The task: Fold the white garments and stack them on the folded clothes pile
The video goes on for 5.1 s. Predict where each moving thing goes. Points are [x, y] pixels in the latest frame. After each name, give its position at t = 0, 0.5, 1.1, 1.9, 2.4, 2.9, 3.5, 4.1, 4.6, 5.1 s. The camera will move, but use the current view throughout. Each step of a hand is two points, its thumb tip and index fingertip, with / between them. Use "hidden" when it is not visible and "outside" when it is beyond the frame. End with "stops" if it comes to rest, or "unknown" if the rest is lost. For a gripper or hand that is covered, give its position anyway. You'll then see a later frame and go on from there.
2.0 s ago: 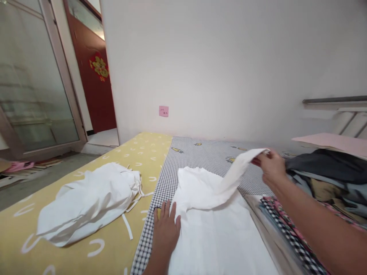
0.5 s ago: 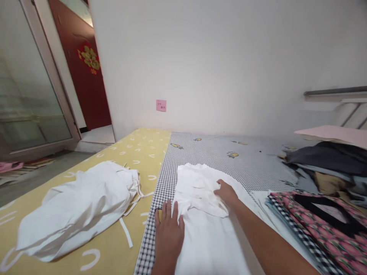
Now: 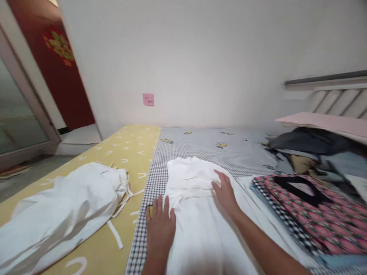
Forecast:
white long-sleeved blouse: [198, 214] [209, 225] [238, 240] [257, 231] [222, 226] [198, 223] [190, 215] [194, 208] [190, 209] [191, 200]
left hand: [169, 210]/[167, 197] [170, 204]/[166, 194] [246, 217]/[250, 227] [277, 144]/[281, 136] unknown
right hand: [213, 181]/[212, 172] outside outside unknown

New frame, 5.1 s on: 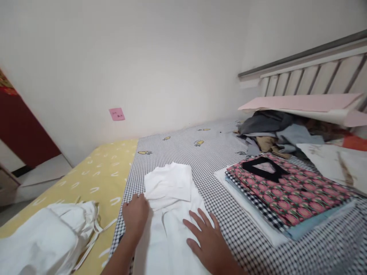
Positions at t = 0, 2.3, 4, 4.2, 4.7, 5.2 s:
white long-sleeved blouse: [172, 215] outside [187, 265] [187, 261] [187, 254] [186, 254]
right hand: [190, 241]/[183, 223] outside [221, 253]/[227, 259] [221, 245]/[220, 244] [237, 239]/[233, 220] outside

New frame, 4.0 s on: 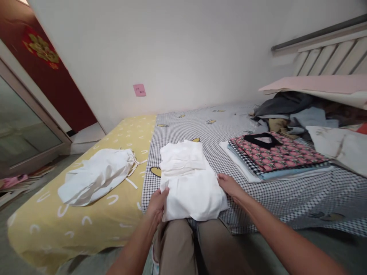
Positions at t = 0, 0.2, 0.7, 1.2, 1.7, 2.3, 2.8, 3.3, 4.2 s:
white long-sleeved blouse: [189, 182] [190, 182] [190, 180] [189, 179] [188, 178] [187, 178] [189, 179] [187, 179] [184, 156]
left hand: [171, 187]/[171, 188] [169, 185]/[164, 179] [169, 187]/[184, 180] [173, 186]/[184, 179] [173, 188]/[185, 181] [173, 187]/[183, 175] [172, 187]/[186, 179] [175, 188]/[186, 180] [148, 157]/[160, 159]
right hand: [212, 179]/[215, 183] [212, 178]/[212, 179] [224, 175]/[224, 167] [218, 216]/[217, 216] [198, 185]/[193, 183] [193, 196]/[185, 187] [202, 204]/[189, 192] [201, 205]/[186, 195] [183, 138]/[181, 137]

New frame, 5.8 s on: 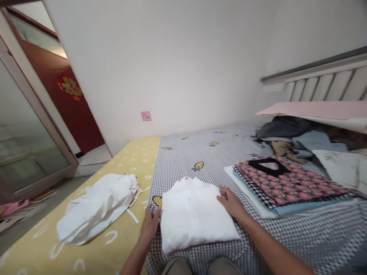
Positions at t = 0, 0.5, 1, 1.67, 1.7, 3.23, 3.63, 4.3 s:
white long-sleeved blouse: [195, 215] [197, 216] [197, 219] [196, 211] [197, 211] [195, 205] [196, 207] [191, 209]
left hand: [158, 206]/[153, 203] [167, 201]/[168, 201] [169, 202]/[169, 199] [169, 187]/[169, 187] [168, 187]/[168, 185] [192, 200]/[190, 192] [190, 201]/[188, 191] [160, 216]/[166, 205]

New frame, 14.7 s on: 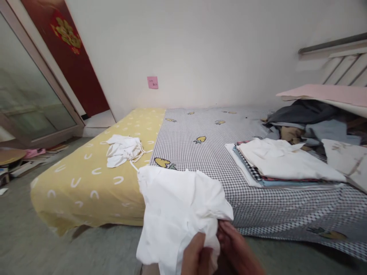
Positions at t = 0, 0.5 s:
crumpled white shirt: [181, 218] [266, 204]
left hand: [207, 249]/[210, 240] [186, 224]/[202, 221]

